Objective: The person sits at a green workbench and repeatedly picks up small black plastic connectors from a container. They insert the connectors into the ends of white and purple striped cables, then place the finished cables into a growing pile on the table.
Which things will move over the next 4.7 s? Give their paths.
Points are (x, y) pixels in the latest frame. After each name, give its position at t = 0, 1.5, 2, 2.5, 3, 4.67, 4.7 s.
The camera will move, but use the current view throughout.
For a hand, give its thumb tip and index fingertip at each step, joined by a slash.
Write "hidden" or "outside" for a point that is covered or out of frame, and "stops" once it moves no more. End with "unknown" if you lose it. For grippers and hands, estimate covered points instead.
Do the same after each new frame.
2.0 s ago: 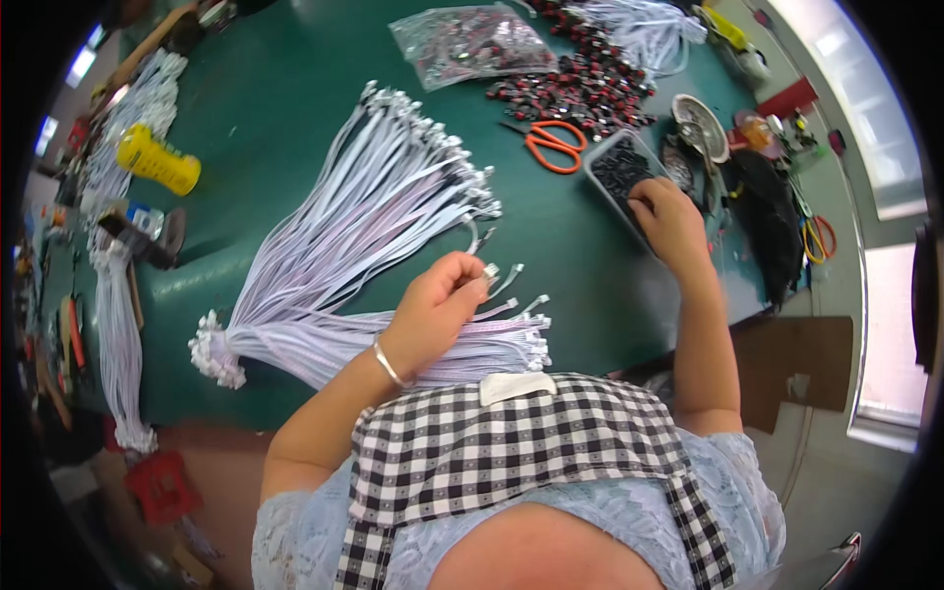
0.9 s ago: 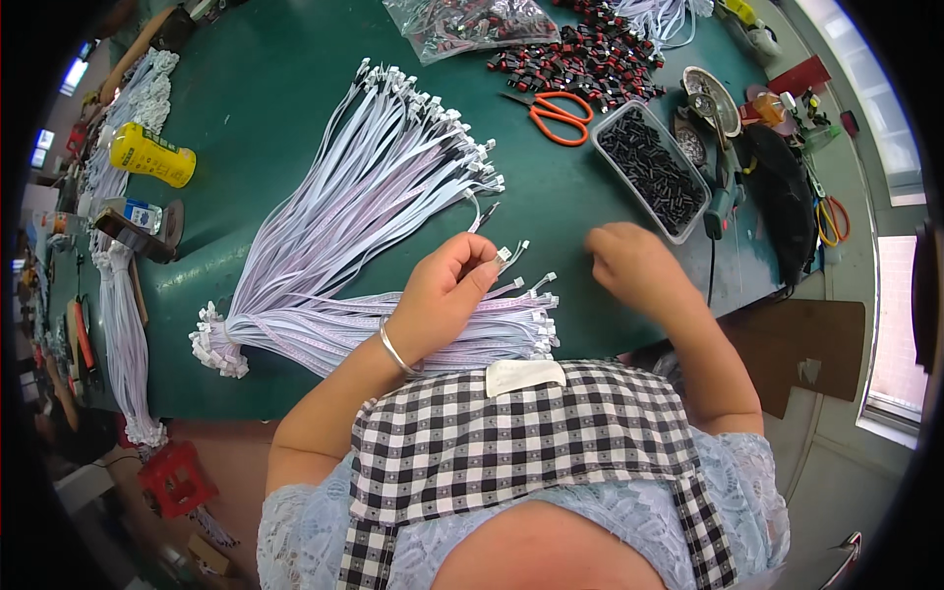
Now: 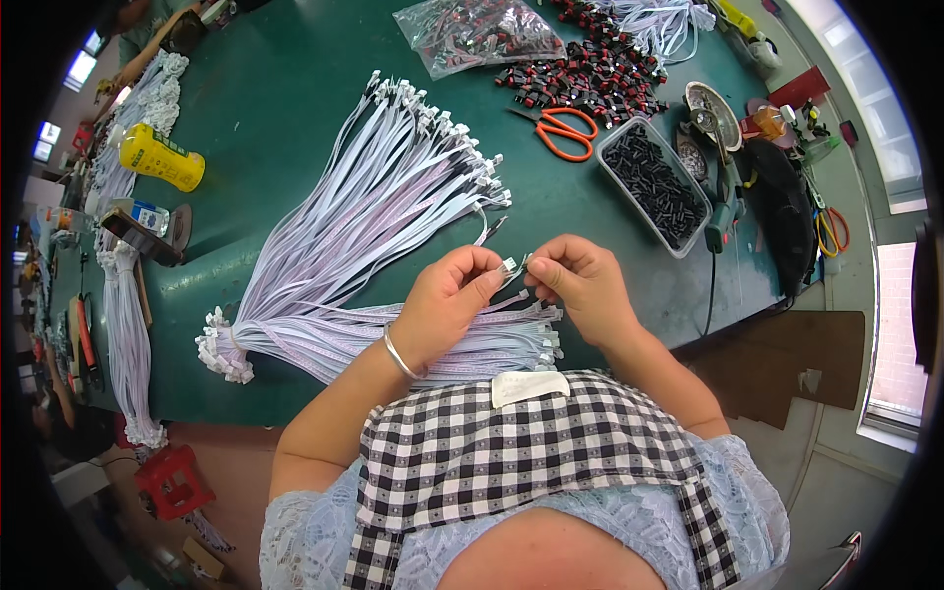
white and purple striped cable: (506, 268) (507, 279) (502, 225) (497, 206) hidden hidden hidden
white and purple striped cable: (514, 277) (514, 277) (514, 277) (514, 277) (542, 257) (500, 257) (499, 255)
small black connector: (525, 267) (497, 287) hidden hidden hidden hidden hidden
left hand: (500, 276)/(503, 275) (488, 291)/(488, 237) (486, 237)/(488, 226) (490, 229)/(490, 222) (520, 259)/(518, 250) (496, 262)/(500, 256) (496, 263)/(499, 256)
right hand: (529, 261)/(529, 266) (508, 289)/(518, 276) (536, 238)/(540, 202) (661, 204)/(661, 191) (666, 191)/(666, 183) (532, 281)/(520, 269) (531, 281)/(518, 270)

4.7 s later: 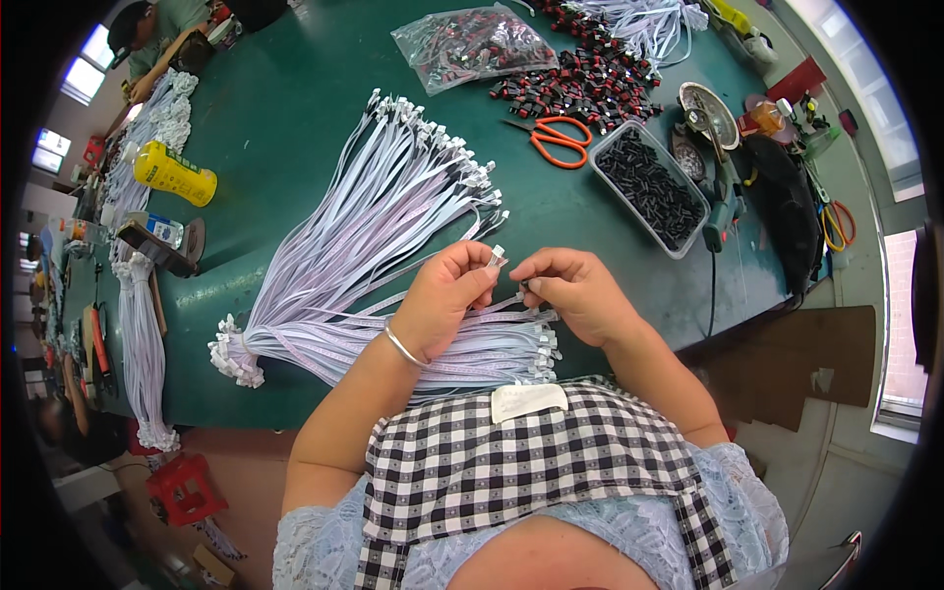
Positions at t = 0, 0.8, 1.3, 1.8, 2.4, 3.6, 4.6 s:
white and purple striped cable: (493, 261) (494, 263) (495, 262) (506, 271) (521, 268) hidden hidden
left hand: (493, 270)/(497, 263) (499, 274)/(503, 269) (502, 272)/(502, 269) (506, 281)/(509, 267) (501, 272)/(497, 251) (500, 280)/(501, 272) (503, 283)/(504, 281)
right hand: (530, 287)/(517, 276) (525, 262)/(522, 254) (523, 264)/(520, 257) (525, 274)/(521, 265) (522, 275)/(514, 255) (658, 194)/(652, 187) (539, 271)/(533, 258)

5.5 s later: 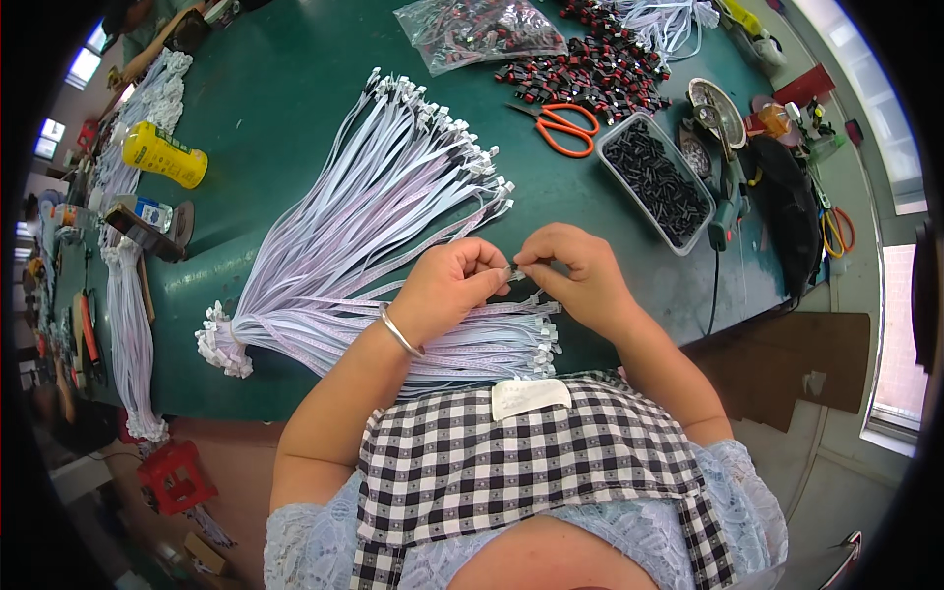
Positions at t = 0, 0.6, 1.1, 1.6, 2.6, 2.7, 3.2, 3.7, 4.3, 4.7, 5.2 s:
white and purple striped cable: (510, 276) (504, 279) (506, 276) (503, 214) hidden hidden hidden hidden hidden hidden hidden
white and purple striped cable: hidden hidden hidden hidden (516, 274) (511, 271) (482, 254) (483, 254) (488, 256) stops
left hand: (503, 277)/(505, 274) (500, 294)/(505, 269) (499, 284)/(503, 244) (499, 226)/(507, 207) (505, 285)/(508, 275) (508, 283)/(510, 272) (487, 269)/(482, 262) (488, 269)/(484, 263) (491, 271)/(490, 262) (488, 267)/(500, 257) (494, 267)/(499, 264)
right hand: (529, 269)/(523, 257) (534, 268)/(527, 259) (520, 274)/(517, 255) (528, 216)/(528, 198) (672, 182)/(662, 174) (661, 199)/(649, 190) (595, 243)/(582, 229) (557, 254)/(545, 239) (568, 248)/(566, 240) (568, 252)/(565, 244) (550, 258)/(537, 238)

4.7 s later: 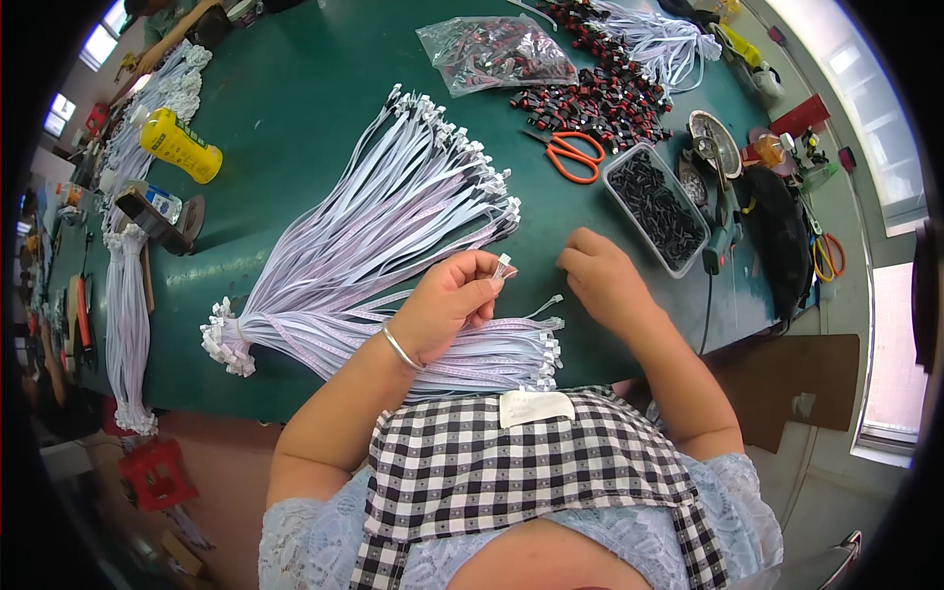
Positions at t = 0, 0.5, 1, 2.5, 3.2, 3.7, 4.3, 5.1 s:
white and purple striped cable: (500, 268) (500, 272) (502, 273) (508, 278) (530, 273) (517, 241) (494, 232) hidden
white and purple striped cable: hidden hidden hidden hidden hidden (505, 318) (500, 315) (546, 304)
left hand: (497, 282)/(509, 274) (503, 283)/(508, 280) (506, 283)/(508, 281) (509, 296)/(511, 275) (516, 292)/(520, 258) (503, 233)/(499, 223) (467, 238)/(478, 230) (522, 320)/(532, 300)
right hand: (572, 273)/(569, 265) (555, 278)/(543, 258) (534, 269)/(530, 252) (527, 284)/(520, 258) (528, 288)/(519, 240) (649, 220)/(650, 196) (549, 293)/(550, 287) (666, 223)/(658, 206)

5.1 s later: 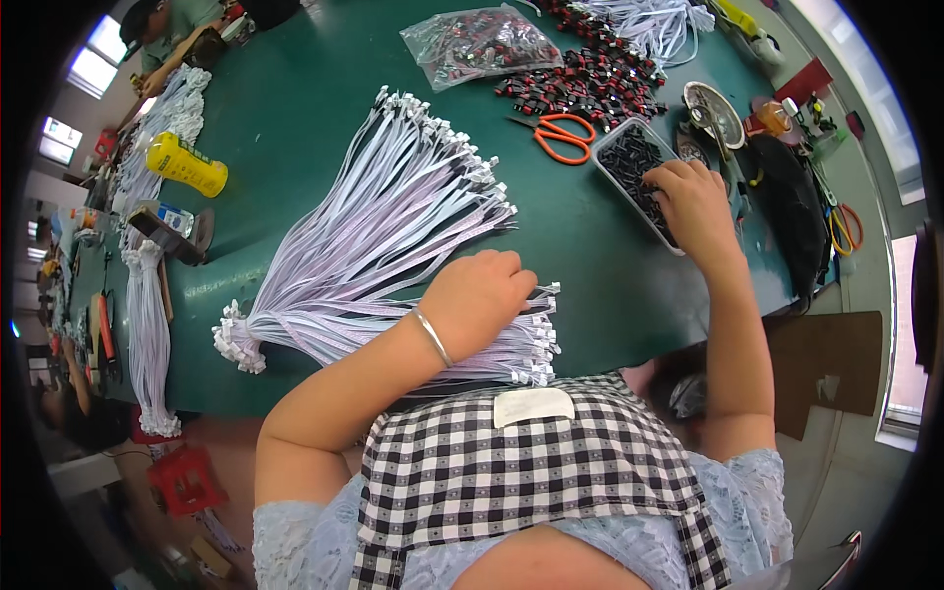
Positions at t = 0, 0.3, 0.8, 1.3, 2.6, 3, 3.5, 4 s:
white and purple striped cable: (538, 289) (536, 295) (532, 274) stops
left hand: (517, 307)/(525, 286) (505, 300)/(520, 290) (521, 279)/(524, 272) stops
right hand: (661, 196)/(650, 179) (651, 194)/(648, 184) (652, 188)/(652, 185) (654, 188)/(654, 186) (586, 248)/(583, 240) (547, 259)/(543, 252) (545, 259)/(541, 254) (550, 265)/(544, 256)

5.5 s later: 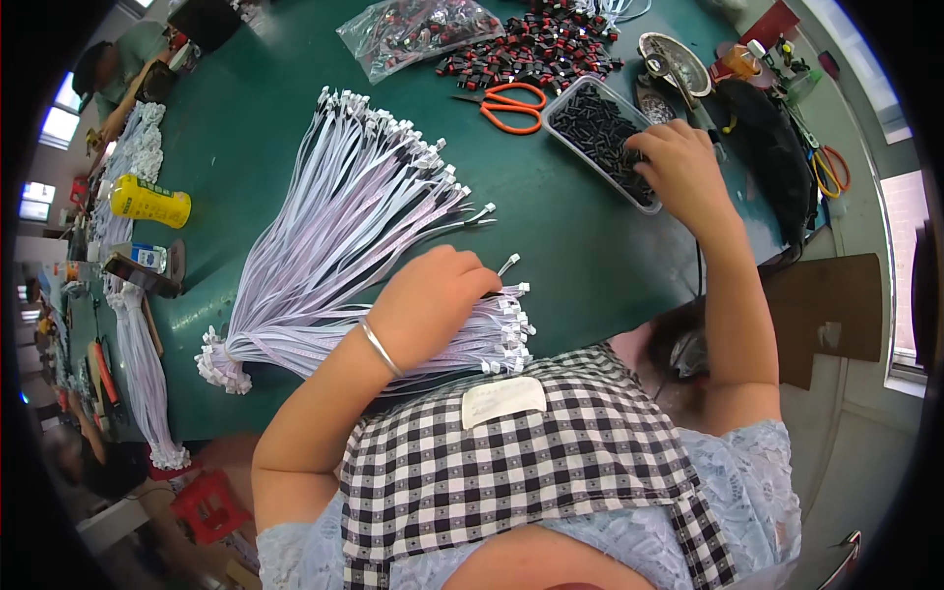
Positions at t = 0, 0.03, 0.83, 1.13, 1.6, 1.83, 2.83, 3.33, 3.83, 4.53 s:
white and purple striped cable: (501, 271) (502, 269) (496, 251) (499, 251) (493, 251) stops
left hand: (472, 292)/(489, 279) (475, 298)/(492, 286) (491, 267)/(496, 254) (490, 266)/(494, 256) (486, 259)/(489, 253) (484, 254)/(485, 252) (486, 259)/(492, 235) (484, 262)/(490, 238) (483, 258)/(486, 235) (486, 260)/(495, 243)
right hand: (641, 164)/(632, 146) (641, 166)/(632, 148) (622, 166)/(623, 158) (627, 153)/(629, 148) (617, 151)/(613, 146) (614, 151)/(608, 148) (633, 142)/(619, 133) (613, 141)/(622, 135) (594, 140)/(590, 126) (537, 220)/(531, 211)

